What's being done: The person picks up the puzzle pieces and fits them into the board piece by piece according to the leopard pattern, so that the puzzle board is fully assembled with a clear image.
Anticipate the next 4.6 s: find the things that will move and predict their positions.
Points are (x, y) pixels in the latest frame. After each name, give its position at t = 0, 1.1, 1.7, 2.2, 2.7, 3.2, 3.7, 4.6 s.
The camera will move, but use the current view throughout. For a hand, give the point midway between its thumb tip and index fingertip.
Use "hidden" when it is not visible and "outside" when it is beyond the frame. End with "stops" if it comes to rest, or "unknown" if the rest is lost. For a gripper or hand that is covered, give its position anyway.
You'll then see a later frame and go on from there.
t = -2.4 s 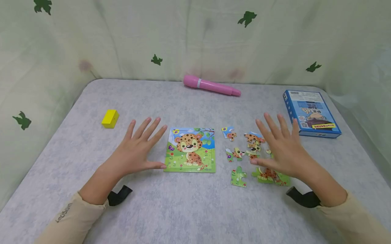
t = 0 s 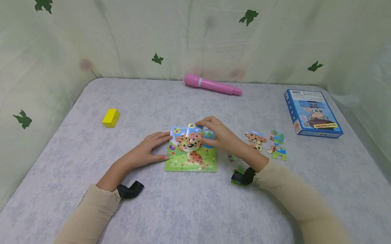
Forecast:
puzzle piece with yellow logo and leopard ear: (194, 132) (179, 134) stops
puzzle piece with leopard forehead and sky: (255, 137) (255, 137) (255, 137) (255, 137) (255, 137) (255, 136) (244, 128) (192, 134)
left hand: (165, 147) (168, 145) (169, 146) (169, 146) (168, 145) (169, 145) (169, 144) (174, 141)
right hand: (192, 132) (177, 135) (183, 131) (232, 120) (249, 131) (252, 137) (240, 130) (190, 134)

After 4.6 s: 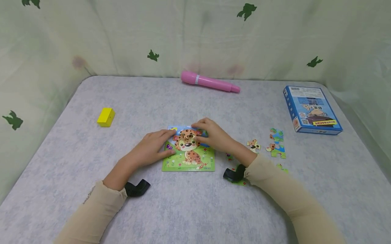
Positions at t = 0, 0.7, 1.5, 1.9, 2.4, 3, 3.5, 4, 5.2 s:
puzzle piece with blue sky and leaves: (278, 134) (278, 134) (278, 134) (278, 134) (278, 134) (278, 132) (247, 125) (210, 131) (205, 134)
right hand: (187, 133) (185, 135) (231, 120) (260, 121) (269, 130) (269, 133) (240, 127) (204, 132) (199, 134)

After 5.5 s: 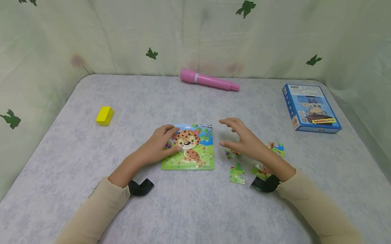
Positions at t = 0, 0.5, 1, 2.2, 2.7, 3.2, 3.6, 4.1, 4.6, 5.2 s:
puzzle piece with butterfly and leopard cheek: (232, 152) (232, 152) (233, 150) (173, 145) stops
left hand: (176, 137) (163, 143) (162, 148) (163, 149) (164, 152) unknown
right hand: (214, 132) (227, 146) (227, 150) (174, 146) (171, 145) (174, 143) (208, 134) (242, 137) (243, 145) (240, 146)

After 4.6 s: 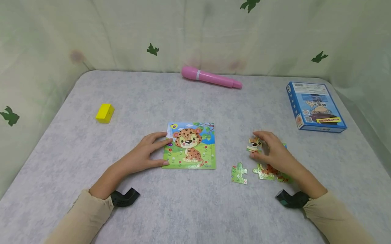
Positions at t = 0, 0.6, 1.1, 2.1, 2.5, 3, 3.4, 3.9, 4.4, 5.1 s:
puzzle piece with leopard nose: (255, 145) (251, 145) (219, 143) (191, 145) stops
right hand: (245, 144) (243, 145) (210, 144) (182, 144) (182, 144) (182, 143) (183, 142) (186, 142) (196, 134) (269, 137)

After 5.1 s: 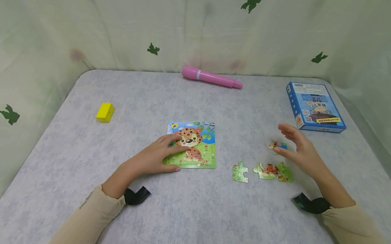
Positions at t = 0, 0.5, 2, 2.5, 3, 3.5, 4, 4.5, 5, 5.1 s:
blue and green puzzle piece with spotted tab: (279, 146) (279, 146) (228, 143) (205, 144) stops
right hand: (270, 136) (275, 145) (223, 144) (199, 146) (197, 144) (205, 144) (233, 163) (235, 168) (234, 172) (233, 172)

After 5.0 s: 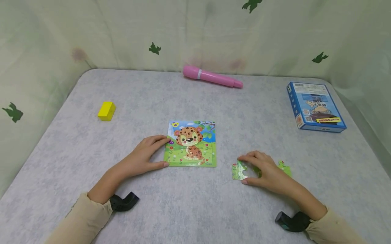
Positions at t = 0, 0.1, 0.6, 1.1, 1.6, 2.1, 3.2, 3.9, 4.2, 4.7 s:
green puzzle piece with grass and flowers: (239, 171) (239, 171) (213, 157) (176, 154) stops
puzzle piece with leopard paws: (267, 170) (267, 170) (267, 170) (267, 170) (267, 170) (267, 170) (267, 170) (265, 171) (261, 170) (228, 153)
right hand: (234, 170) (233, 170) (209, 157) (175, 152) (170, 152) (174, 151) (255, 164) (257, 170) (253, 169) (222, 152)

